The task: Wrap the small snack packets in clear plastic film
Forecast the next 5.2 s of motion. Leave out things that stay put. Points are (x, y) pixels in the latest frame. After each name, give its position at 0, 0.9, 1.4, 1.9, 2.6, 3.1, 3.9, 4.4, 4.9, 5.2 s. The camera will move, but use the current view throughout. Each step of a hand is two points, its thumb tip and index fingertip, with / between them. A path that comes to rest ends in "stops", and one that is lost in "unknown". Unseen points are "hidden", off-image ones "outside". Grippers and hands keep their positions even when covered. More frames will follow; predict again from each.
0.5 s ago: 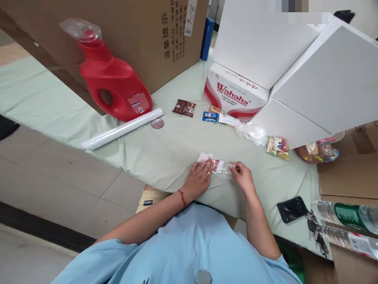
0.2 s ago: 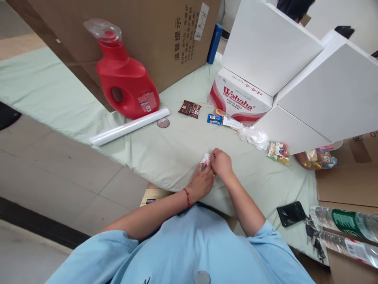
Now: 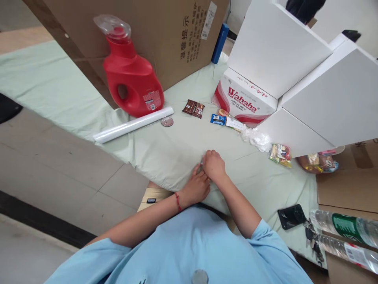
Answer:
white and red snack packet in clear film: (202, 164) (224, 182) (254, 177) (267, 172) (284, 165) stops
piece of clear plastic film: (247, 136) (247, 136) (247, 136) (247, 136) (242, 138) (236, 177) (230, 174) (224, 172) (242, 182) (241, 181)
left hand: (209, 185)/(214, 178) (223, 180)/(221, 180) (221, 176)/(217, 168) (186, 158)/(184, 148) (186, 158)/(184, 149) (205, 169)/(204, 172) (216, 175)/(209, 173) (210, 165)/(202, 166) (226, 173)/(226, 160) (236, 171)/(232, 173)
right hand: (203, 158)/(205, 156) (231, 177)/(228, 173) (253, 178)/(255, 175) unknown

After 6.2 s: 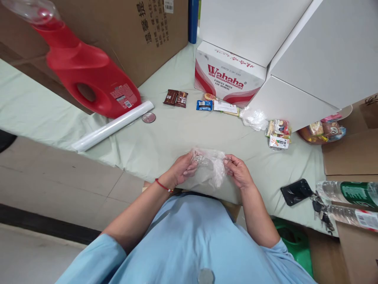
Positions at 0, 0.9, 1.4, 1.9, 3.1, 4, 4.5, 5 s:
piece of clear plastic film: (210, 166) (227, 161) (273, 259) hidden hidden hidden hidden hidden
sheet of clear plastic film: hidden hidden hidden (247, 115) (196, 158) (207, 160) (202, 164) (203, 162)
small wad of clear plastic film: hidden hidden hidden (246, 117) (247, 145) (243, 131) stops
left hand: (199, 148)/(204, 156) (196, 153)/(196, 149) (187, 159)/(189, 157) (187, 160)/(191, 160) (190, 157)/(186, 160) (193, 157)/(193, 157) (205, 165)/(200, 168) (205, 164)/(201, 168)
right hand: (224, 161)/(222, 159) (243, 171)/(243, 174) (267, 226)/(278, 232) (251, 114)/(250, 112) (251, 159)/(255, 153) (220, 170)/(217, 170) (215, 175)/(213, 172) (222, 167)/(222, 166)

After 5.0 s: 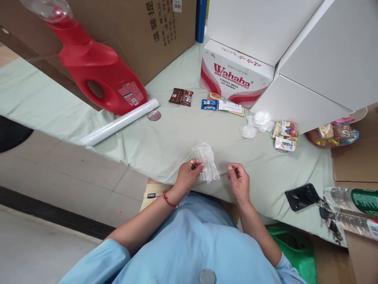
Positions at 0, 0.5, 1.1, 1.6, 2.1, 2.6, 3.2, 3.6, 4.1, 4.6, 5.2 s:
sheet of clear plastic film: (206, 162) (205, 163) (216, 161) (214, 163) (212, 159) (205, 145) (193, 153) (193, 155) (194, 159) (199, 167) (202, 163)
left hand: (208, 164)/(204, 167) (207, 162)/(204, 166) (204, 159)/(203, 163) (207, 162)/(206, 166) (191, 154)/(190, 158) unknown
right hand: (225, 167)/(225, 166) (226, 167)/(225, 168) (236, 170)/(237, 172) (217, 175)/(217, 171) (253, 167)/(254, 168) (230, 180)/(229, 183) (209, 179)/(205, 171) (215, 156)/(216, 155) (227, 176)/(227, 177) (234, 182)/(230, 173) (229, 159)/(230, 161)

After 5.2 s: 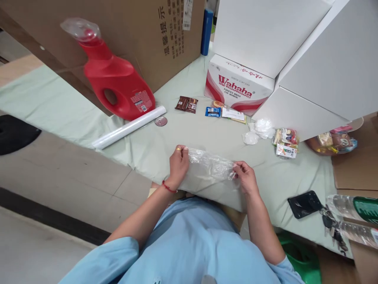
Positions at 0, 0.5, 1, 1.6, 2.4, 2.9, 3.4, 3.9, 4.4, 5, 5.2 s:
sheet of clear plastic film: (211, 167) (208, 168) (209, 169) (211, 164) (211, 153) (209, 159) stops
brown snack packet: (182, 103) (182, 103) (182, 103) (182, 103) (182, 103) (182, 103) (182, 103) (192, 103) (200, 122) (203, 126) (207, 127)
brown snack packet: (192, 105) (192, 105) (192, 105) (192, 105) (192, 105) (192, 105) (192, 101) (192, 98) (216, 111) (197, 115) (204, 117)
left hand: (186, 148)/(188, 152) (186, 154)/(188, 144) (192, 153)/(191, 158) (190, 144)/(192, 154) (198, 159)/(198, 146) (199, 160)/(197, 146) (197, 159)/(197, 147) stops
right hand: (233, 164)/(234, 166) (224, 169)/(226, 157) (220, 166)/(221, 153) (234, 148)/(236, 151) (234, 154)/(233, 150) (205, 123)/(207, 126) unknown

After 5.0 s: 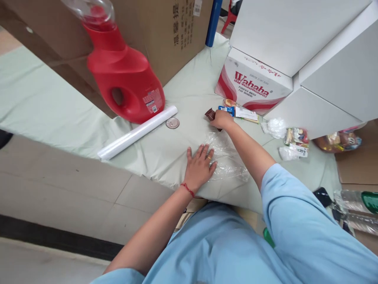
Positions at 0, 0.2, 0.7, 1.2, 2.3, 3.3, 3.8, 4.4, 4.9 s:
brown snack packet: (217, 126) (226, 128) (257, 195) (227, 163) (222, 163) (226, 161) stops
brown snack packet: (210, 115) (222, 118) (252, 185) (227, 159) (222, 160) (226, 161) stops
left hand: (216, 162)/(214, 150) (216, 163)/(215, 150) (213, 168)/(211, 154) (216, 174)/(211, 154) (214, 172)/(210, 152) (199, 146)/(196, 152) (201, 153)/(199, 142) (230, 176)/(236, 166) (225, 168)/(231, 158)
right hand: (213, 125)/(215, 119) (221, 129)/(224, 123) (251, 193)/(252, 188) (231, 169)/(227, 160) (224, 168)/(222, 154) (244, 160)/(241, 162) (243, 159)/(242, 163) (243, 159)/(242, 162) (241, 142)/(240, 138)

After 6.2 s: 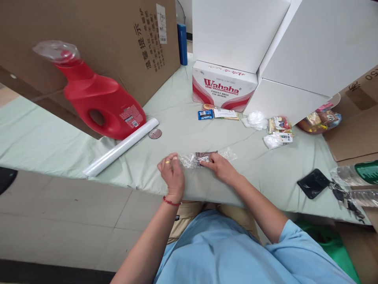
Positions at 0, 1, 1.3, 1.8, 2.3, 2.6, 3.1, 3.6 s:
sheet of clear plastic film: (203, 159) (214, 157) (211, 156) (200, 158) (228, 150) (263, 129) stops
small wad of clear plastic film: (272, 141) (272, 141) (272, 141) (272, 141) (272, 141) (272, 141) (272, 141) (253, 164)
brown snack packet: hidden (209, 158) (208, 158) (200, 158) (229, 151) (263, 129) stops
brown snack packet: hidden (209, 157) (208, 157) (200, 157) (229, 150) (263, 128) stops
left hand: (178, 158)/(181, 156) (210, 171)/(214, 158) (210, 171)/(215, 160) (199, 184)/(208, 178) (195, 174)/(200, 171) stops

